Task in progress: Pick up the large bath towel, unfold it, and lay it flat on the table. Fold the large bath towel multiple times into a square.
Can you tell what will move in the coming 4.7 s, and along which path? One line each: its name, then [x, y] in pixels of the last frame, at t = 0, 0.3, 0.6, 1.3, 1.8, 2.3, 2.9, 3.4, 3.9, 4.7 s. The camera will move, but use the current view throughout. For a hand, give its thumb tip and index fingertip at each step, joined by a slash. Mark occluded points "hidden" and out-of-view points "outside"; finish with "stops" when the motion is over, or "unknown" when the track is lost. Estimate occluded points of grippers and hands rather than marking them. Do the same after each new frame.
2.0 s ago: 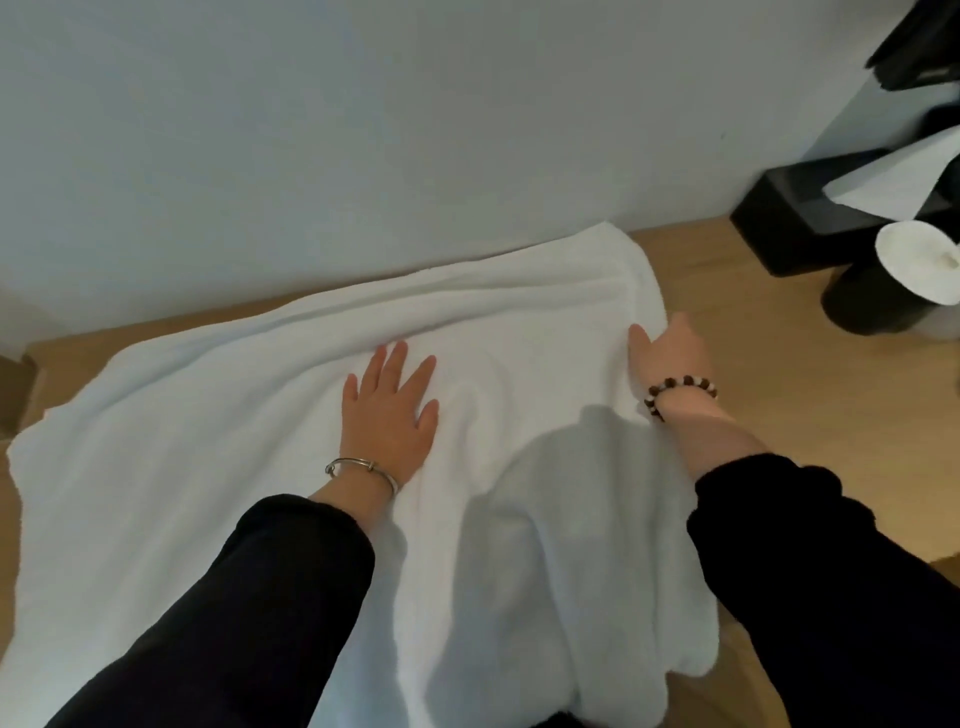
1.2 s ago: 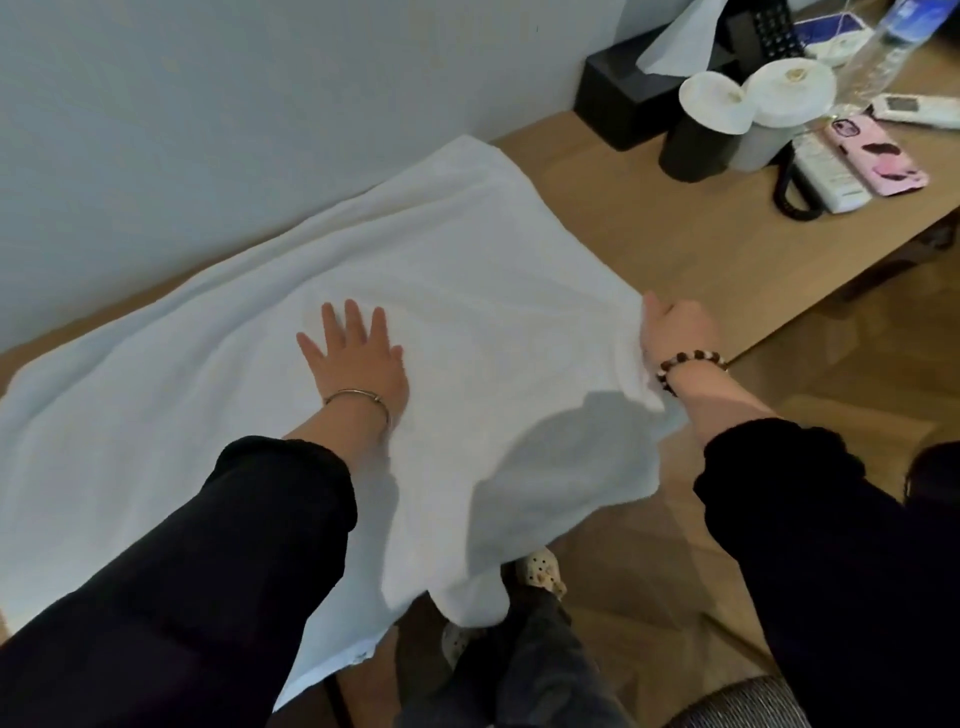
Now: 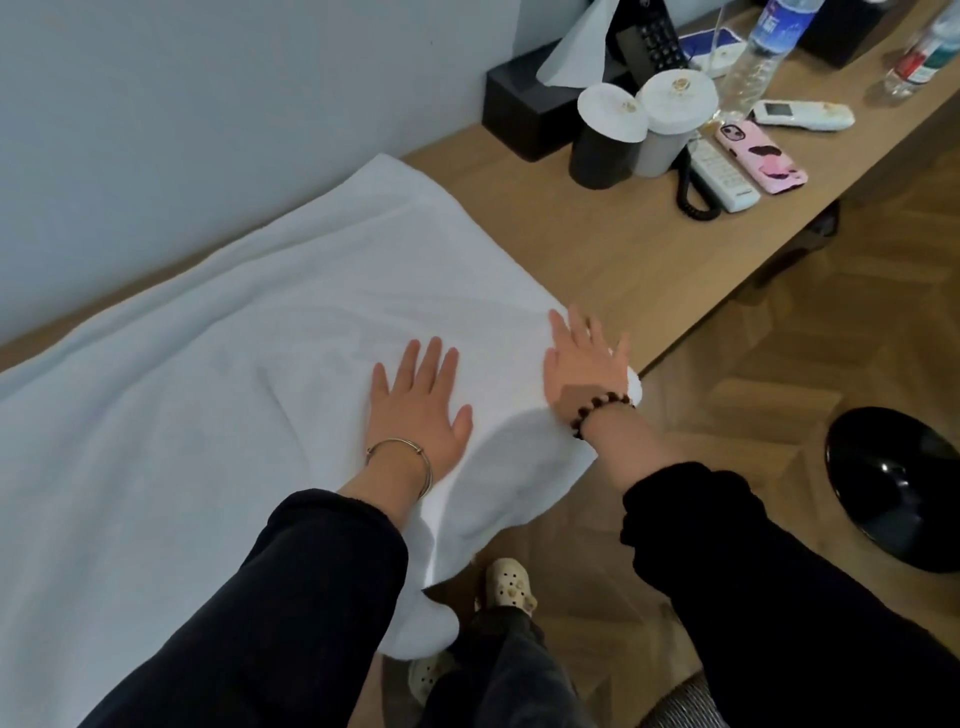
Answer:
large white bath towel: [247, 435] [241, 439] [254, 410] [267, 417] [275, 414] [264, 424] [264, 444] [258, 456] [281, 473] [284, 475]
left hand: [464, 398]/[449, 342] [420, 368]/[428, 334] [358, 297]/[336, 257] [370, 306]/[342, 260] [371, 310]/[347, 259] [365, 314]/[336, 269] [218, 461]/[192, 415] [248, 483]/[220, 440] [300, 558]/[290, 491] [205, 672]/[199, 688]
right hand: [553, 347]/[560, 308] [489, 324]/[488, 285] [417, 277]/[406, 240] [399, 154]/[407, 168] [415, 141]/[419, 148] [374, 217]/[363, 189] [354, 358]/[336, 318] [379, 394]/[373, 347] [435, 454]/[409, 407] [425, 486]/[406, 434]

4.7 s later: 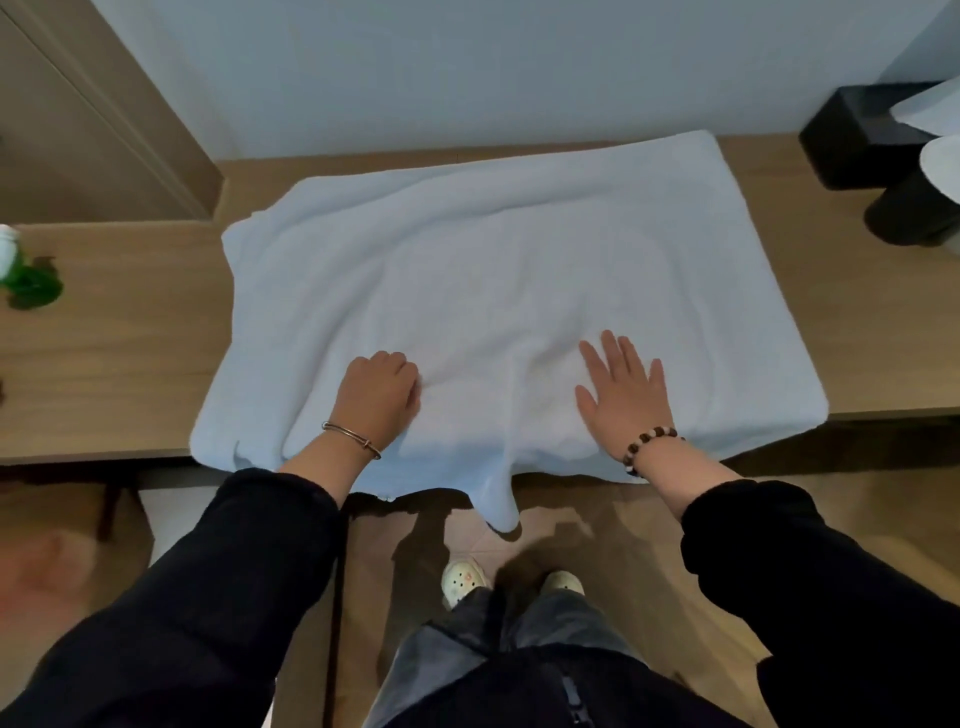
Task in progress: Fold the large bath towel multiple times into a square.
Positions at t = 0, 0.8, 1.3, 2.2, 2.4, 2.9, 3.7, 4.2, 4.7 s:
left hand: [399, 396]/[396, 399] [510, 391]/[512, 352] [505, 396]/[509, 357] [520, 388]/[515, 359] [521, 388]/[515, 358] [523, 387]/[517, 357] [537, 398]/[539, 355] [574, 383]/[570, 351] [656, 376]/[663, 328]
right hand: [581, 384]/[587, 342] [763, 374]/[797, 380] [783, 363]/[785, 366] [730, 416]/[707, 436] [678, 424]/[664, 432] [686, 430]/[671, 443] [731, 415]/[732, 433] [824, 409]/[813, 415] [839, 378]/[824, 391]

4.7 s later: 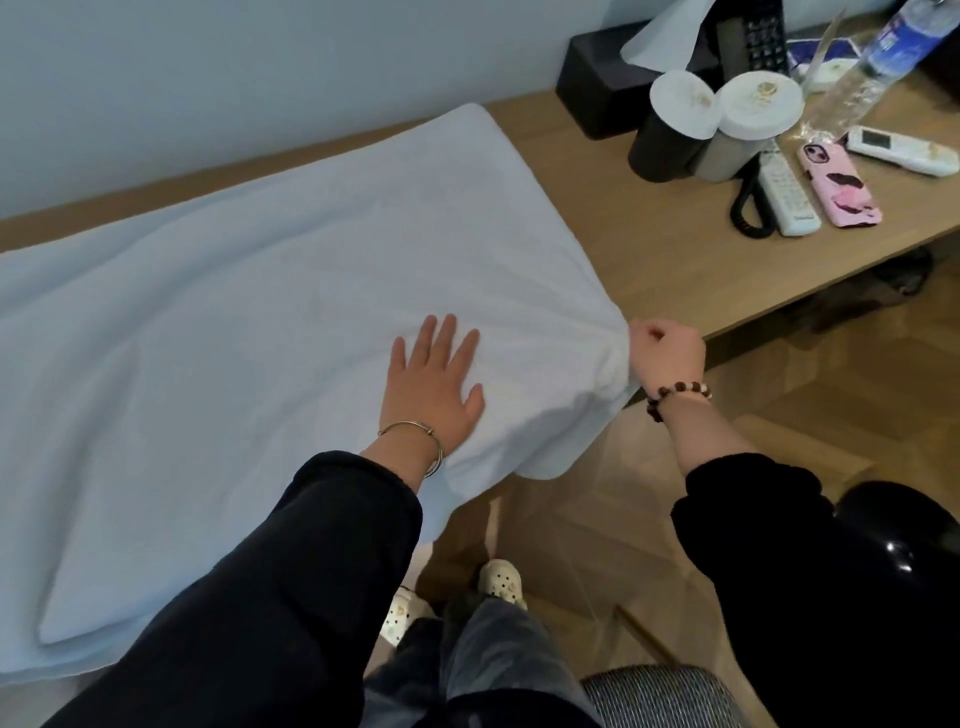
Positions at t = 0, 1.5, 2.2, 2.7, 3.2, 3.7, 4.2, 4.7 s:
large white bath towel: [270, 375] [282, 361] [285, 358] [287, 363] [267, 364] [307, 328] [319, 312] [296, 327]
left hand: [475, 382]/[470, 328] [467, 379]/[465, 329] [467, 380]/[465, 329] [473, 386]/[470, 329] [472, 372]/[471, 330] [390, 250]/[377, 211] [398, 244]/[383, 201] [35, 336]/outside
right hand: [638, 328]/[630, 343] [631, 344]/[636, 358] [637, 394]/[629, 391] [668, 347]/[656, 372] [594, 262]/[601, 263] [502, 146]/[518, 157] [423, 172]/[426, 138] [166, 225]/[156, 193]

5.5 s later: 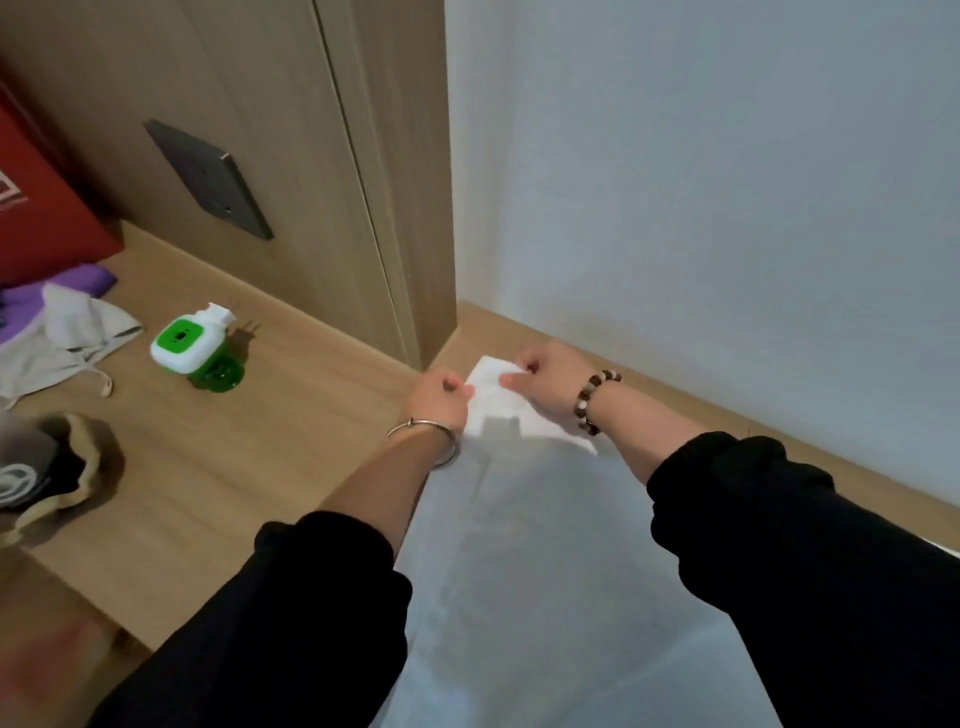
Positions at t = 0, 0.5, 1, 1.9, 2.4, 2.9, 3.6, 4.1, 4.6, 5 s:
large white bath towel: [645, 630] [617, 647] [609, 645] [591, 672] [567, 680] [601, 683] [573, 614] [540, 628] [577, 695] [634, 668]
left hand: [469, 386]/[463, 390] [433, 506]/[421, 525] [395, 459]/[385, 468] [246, 699]/outside [219, 690]/outside [406, 602]/[406, 606] [380, 482]/[371, 497] [384, 541]/[375, 523] [536, 526]/[541, 469] [711, 608]/[718, 537]
right hand: [499, 378]/[529, 384] [511, 348]/[526, 363] [490, 361]/[483, 344] [408, 459]/[400, 447] [374, 507]/[362, 520] [407, 473]/[396, 491] [482, 356]/[505, 336] [503, 371]/[510, 375] [614, 462]/[615, 417] [778, 581]/[798, 531]

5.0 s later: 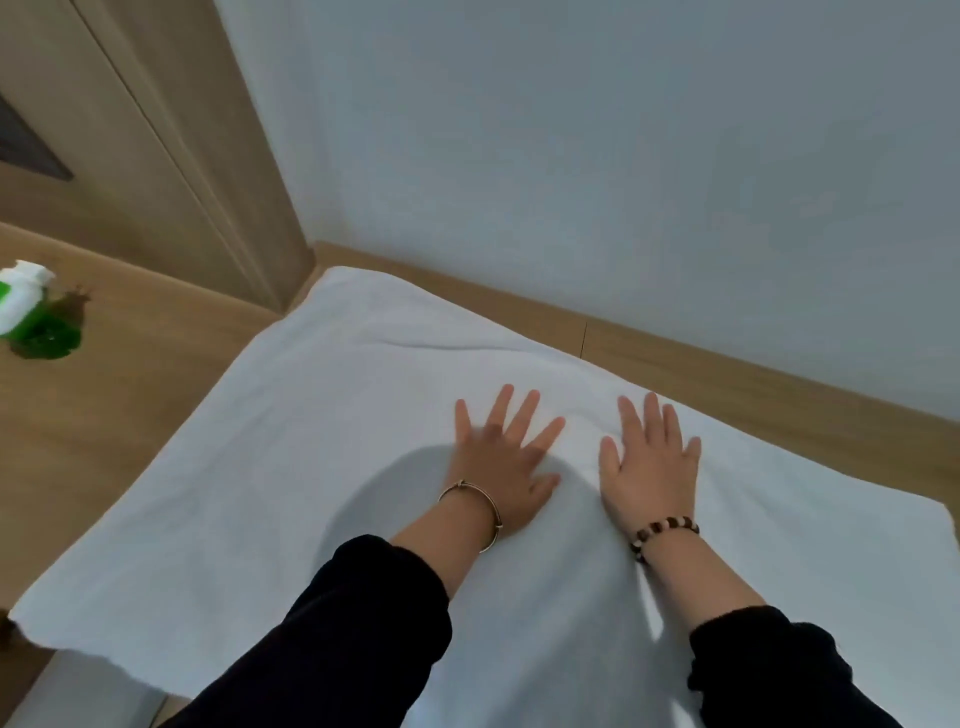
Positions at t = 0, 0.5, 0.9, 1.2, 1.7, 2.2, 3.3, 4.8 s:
large white bath towel: [502, 533] [541, 547] [556, 543] [584, 520] [642, 512] [624, 542] [562, 543] [464, 465]
left hand: [555, 468]/[559, 413] [597, 446]/[597, 396] [679, 484]/[687, 431] [708, 460]/[711, 407] [742, 430]/[743, 378] [501, 426]/[506, 389] [331, 544]/[329, 504] [397, 351]/[399, 304]
right hand: [609, 438]/[625, 398] [692, 414]/[679, 398] [904, 509]/[953, 518] [920, 472]/[932, 453] [843, 434]/[858, 402] [637, 412]/[629, 365] [378, 477]/[353, 471] [390, 270]/[392, 282]

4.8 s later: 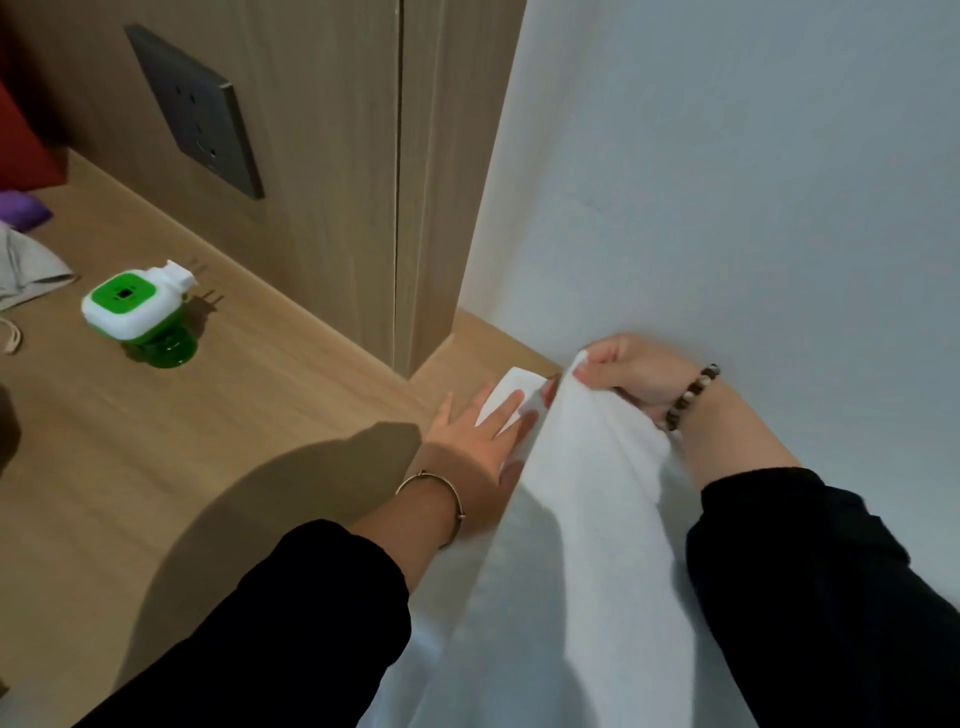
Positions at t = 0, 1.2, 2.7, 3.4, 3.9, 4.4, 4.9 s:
large white bath towel: [593, 645] [562, 630] outside [551, 718] [524, 710] [515, 702] [517, 701]
left hand: [520, 456]/[533, 402] [460, 433]/[497, 396] [452, 587]/[424, 628] [325, 577]/[305, 605] [427, 507]/[398, 524] [378, 502]/[366, 540] [373, 518]/[361, 546]
right hand: [562, 380]/[557, 392] [528, 371]/[526, 383] [524, 369]/[525, 363] [528, 367]/[527, 365] [528, 366]/[528, 361] [545, 356]/[537, 357] [506, 386]/[484, 381]

